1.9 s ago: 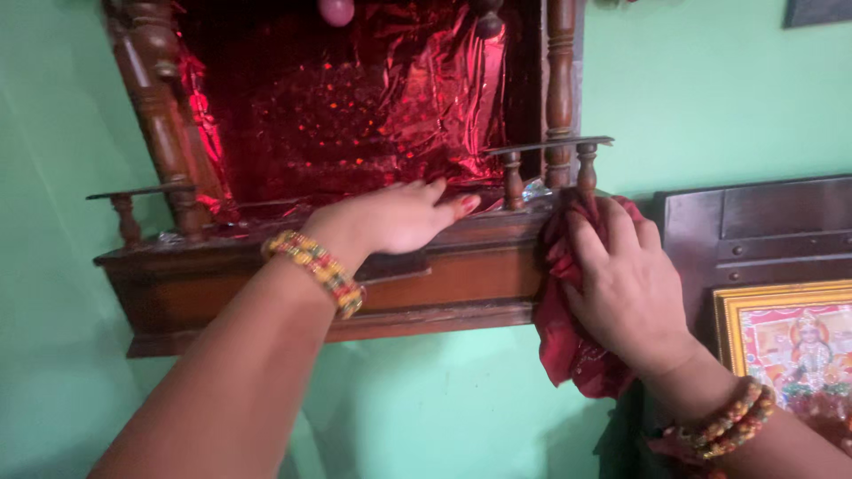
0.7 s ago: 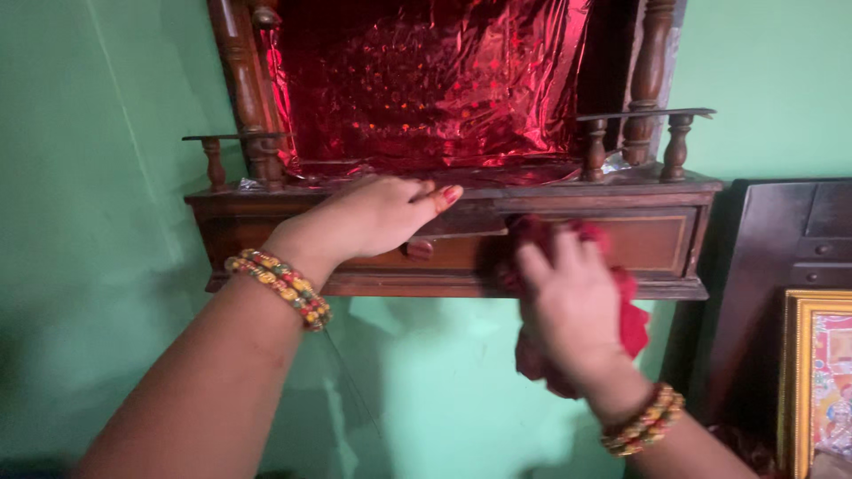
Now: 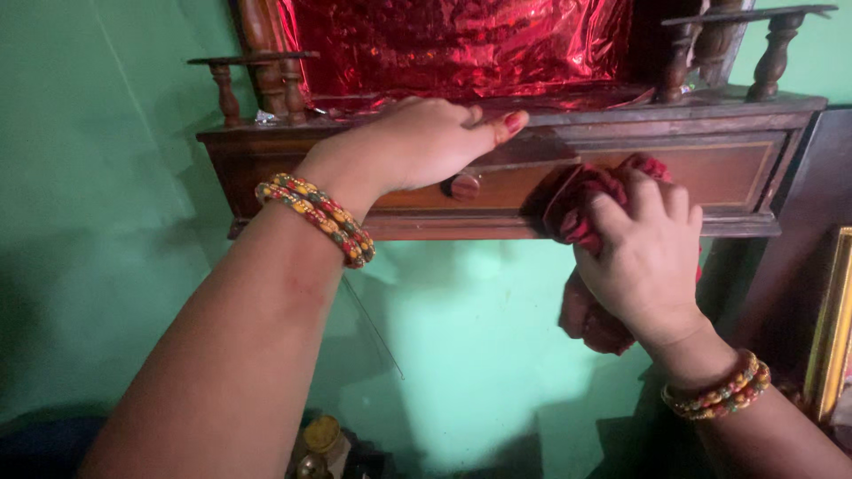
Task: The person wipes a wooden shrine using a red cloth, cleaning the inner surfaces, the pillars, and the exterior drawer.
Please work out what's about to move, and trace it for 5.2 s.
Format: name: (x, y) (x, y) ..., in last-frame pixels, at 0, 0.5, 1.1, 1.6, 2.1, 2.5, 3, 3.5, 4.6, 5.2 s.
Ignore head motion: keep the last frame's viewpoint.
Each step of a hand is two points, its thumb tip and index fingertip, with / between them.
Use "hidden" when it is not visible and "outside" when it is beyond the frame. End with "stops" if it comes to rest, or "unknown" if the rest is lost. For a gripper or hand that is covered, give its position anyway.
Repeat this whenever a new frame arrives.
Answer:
red cloth: (599, 239) (522, 249) (633, 257) (710, 242) (789, 193) (748, 195) (758, 108) (755, 105) (758, 119) (713, 39)
left hand: (520, 118)/(477, 134) (523, 127)/(463, 174) (521, 146)/(455, 182) (593, 111)/(552, 106) unknown
right hand: (582, 238)/(589, 193) (498, 270)/(484, 225) (634, 241)/(647, 204) (746, 226)/(769, 186) (797, 136)/(817, 104) (724, 120)/(766, 95) (742, 149)/(728, 115) (720, 144)/(727, 109) (782, 90)/(759, 79) outside

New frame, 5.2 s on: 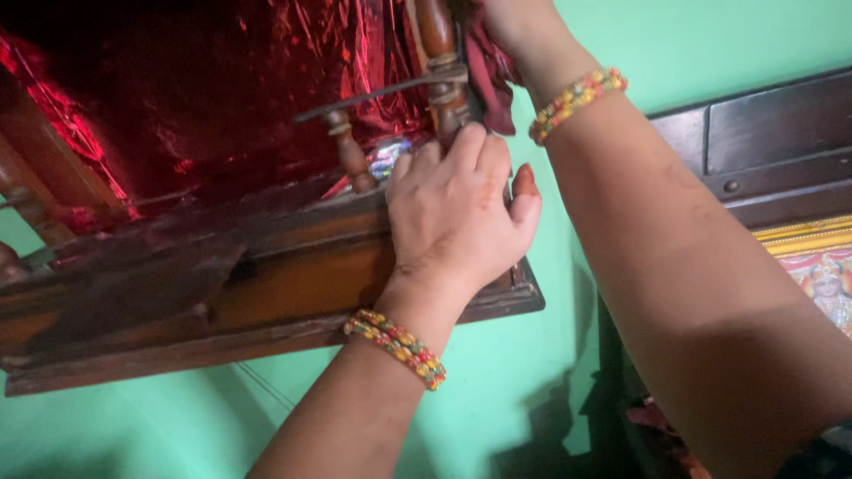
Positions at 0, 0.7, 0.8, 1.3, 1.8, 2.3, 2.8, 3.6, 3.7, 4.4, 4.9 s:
red cloth: (490, 67) (526, 133) (529, 155) (844, 154) (502, 388) (399, 330) (243, 333) (142, 309) (117, 317) (36, 301) (123, 317)
left hand: (526, 171)/(495, 173) (542, 169)/(505, 163) (544, 173)/(501, 168) (549, 156)/(491, 155) (369, 152)/(392, 151) outside/(124, 184) outside outside outside outside outside
right hand: (471, 1)/(461, 1) (506, 169)/(506, 147) (525, 177)/(520, 161) outside/(835, 46) (500, 381)/(481, 318) (361, 371)/(335, 339) (216, 376)/(186, 347) (112, 350)/(68, 325) (79, 356)/(39, 340) outside (69, 382)/(71, 374)

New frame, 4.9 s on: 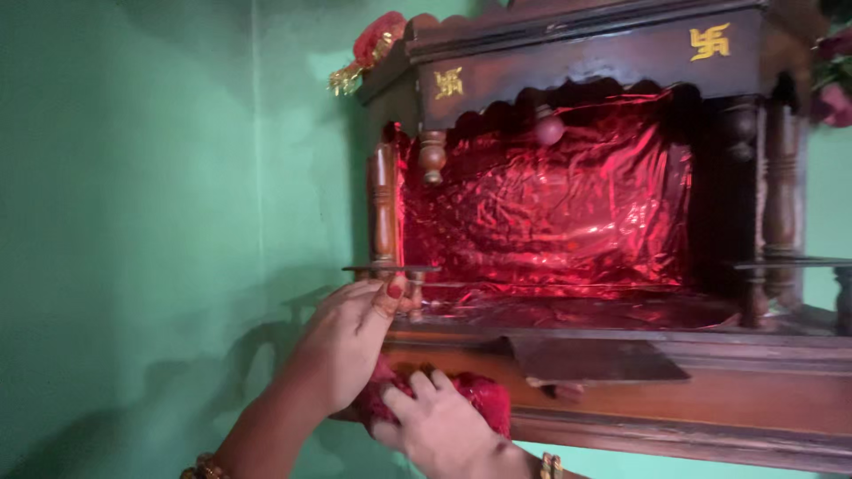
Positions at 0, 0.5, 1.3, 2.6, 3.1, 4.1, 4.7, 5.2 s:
red cloth: (453, 397) (483, 377) (466, 291) (555, 284) (507, 303) (554, 302) stops
left hand: (392, 286)/(402, 310) (444, 266)/(435, 258) (431, 253)/(420, 279) (478, 313)/(475, 313) (479, 312)/(475, 313) (484, 310)/(477, 311) (487, 306)/(479, 308) (443, 277)/(433, 288)
right hand: (391, 445)/(387, 437) (539, 422)/(486, 377) (458, 293)/(441, 279) (572, 307)/(555, 293) (505, 315)/(497, 309) (563, 317)/(543, 302) (561, 303)/(545, 281) (535, 293)/(512, 263)

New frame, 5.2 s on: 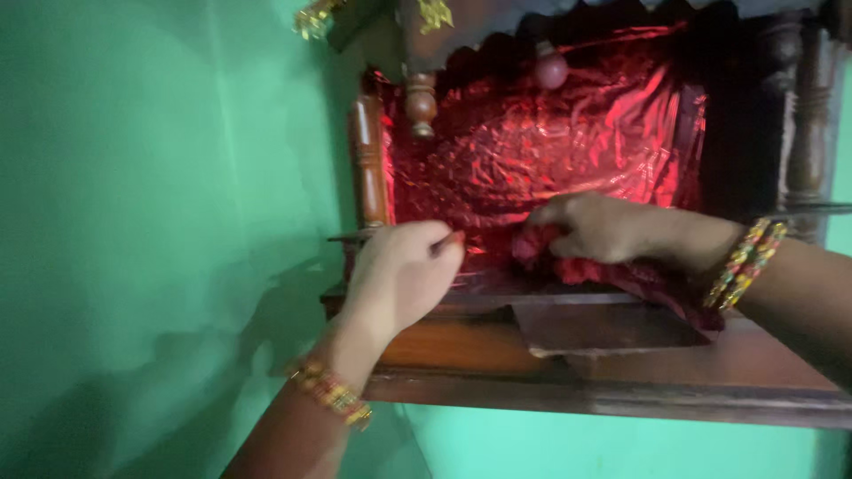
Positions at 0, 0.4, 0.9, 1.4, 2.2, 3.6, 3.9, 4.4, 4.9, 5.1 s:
red cloth: (579, 266) (503, 288) (492, 291) (590, 333) outside (803, 272) (693, 248) (476, 261) (444, 259) (408, 251)
left hand: (454, 242)/(442, 255) (408, 277)/(405, 252) (411, 290)/(397, 302) (421, 297)/(406, 297) (551, 279)/(519, 261) (802, 366)/(731, 291) (704, 291)/(666, 291) (356, 241)/(299, 205) (359, 260)/(347, 264) (360, 263)/(350, 262)
right hand: (552, 254)/(524, 222) (477, 280)/(445, 261) (474, 289)/(436, 269) (539, 319)/(486, 291) outside (780, 242)/(707, 212) (675, 227)/(638, 179) (451, 232)/(420, 187) (399, 235)/(372, 205) (366, 228)/(341, 206)

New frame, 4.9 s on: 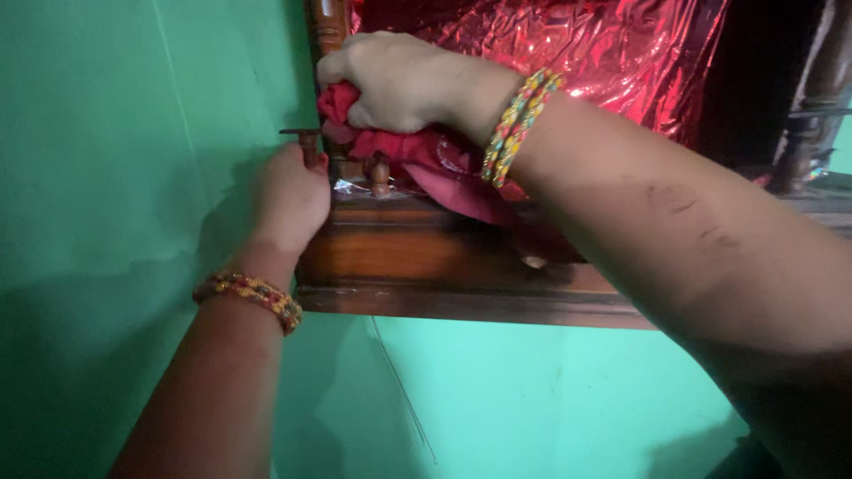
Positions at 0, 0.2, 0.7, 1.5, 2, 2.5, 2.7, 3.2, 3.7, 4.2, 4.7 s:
red cloth: (406, 153) (368, 144) (441, 133) (366, 147) (470, 91) (370, 164) (404, 157) (346, 163) (340, 252) (441, 284) (610, 319)
left hand: (320, 157)/(309, 162) (320, 161)/(311, 160) (320, 158)/(311, 162) (320, 168)/(309, 166) (328, 163)/(317, 163) (328, 169)/(321, 171) (330, 165)/(324, 168) (333, 174)/(323, 160) (238, 214)/(246, 192) (313, 264)/(295, 241) (483, 299)/(462, 266)
right hand: (356, 124)/(325, 88) (320, 116)/(292, 89) (398, 118)/(358, 86) (334, 113)/(304, 100) (416, 44)/(372, 13) (320, 143)/(300, 120) (368, 139)/(334, 112) (295, 110)/(247, 53) (294, 317)/(271, 305) (444, 358)/(401, 310) (636, 404)/(590, 326)

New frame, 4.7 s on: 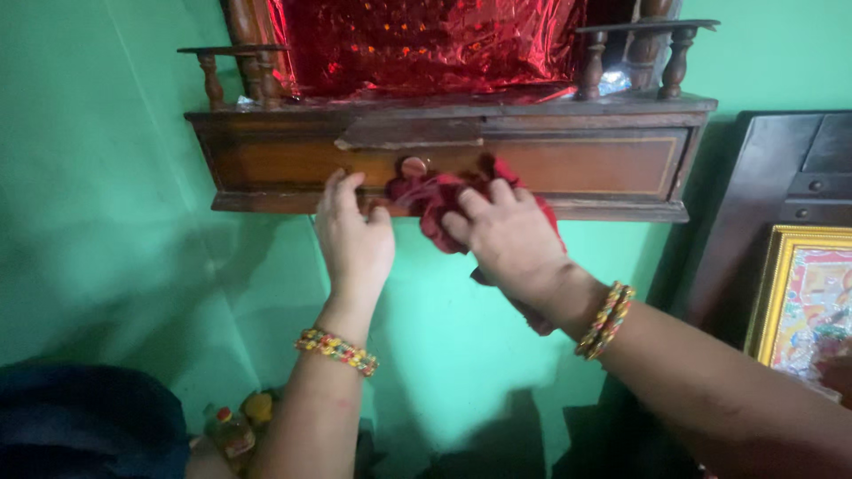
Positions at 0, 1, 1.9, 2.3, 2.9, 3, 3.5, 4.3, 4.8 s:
red cloth: (466, 213) (640, 222) (633, 217) (625, 216) (613, 215) (605, 215) (515, 211) (553, 218) (649, 222)
left hand: (376, 204)/(358, 178) (475, 228)/(449, 181) (471, 246)/(451, 186) (469, 246)/(449, 186) unknown
right hand: (483, 276)/(451, 219) (645, 234)/(636, 205) (642, 232)/(633, 209) (625, 235)/(619, 211) (605, 238)/(603, 218) (596, 236)/(594, 219) (505, 243)/(492, 212) (550, 247)/(545, 219) (655, 252)/(650, 225)

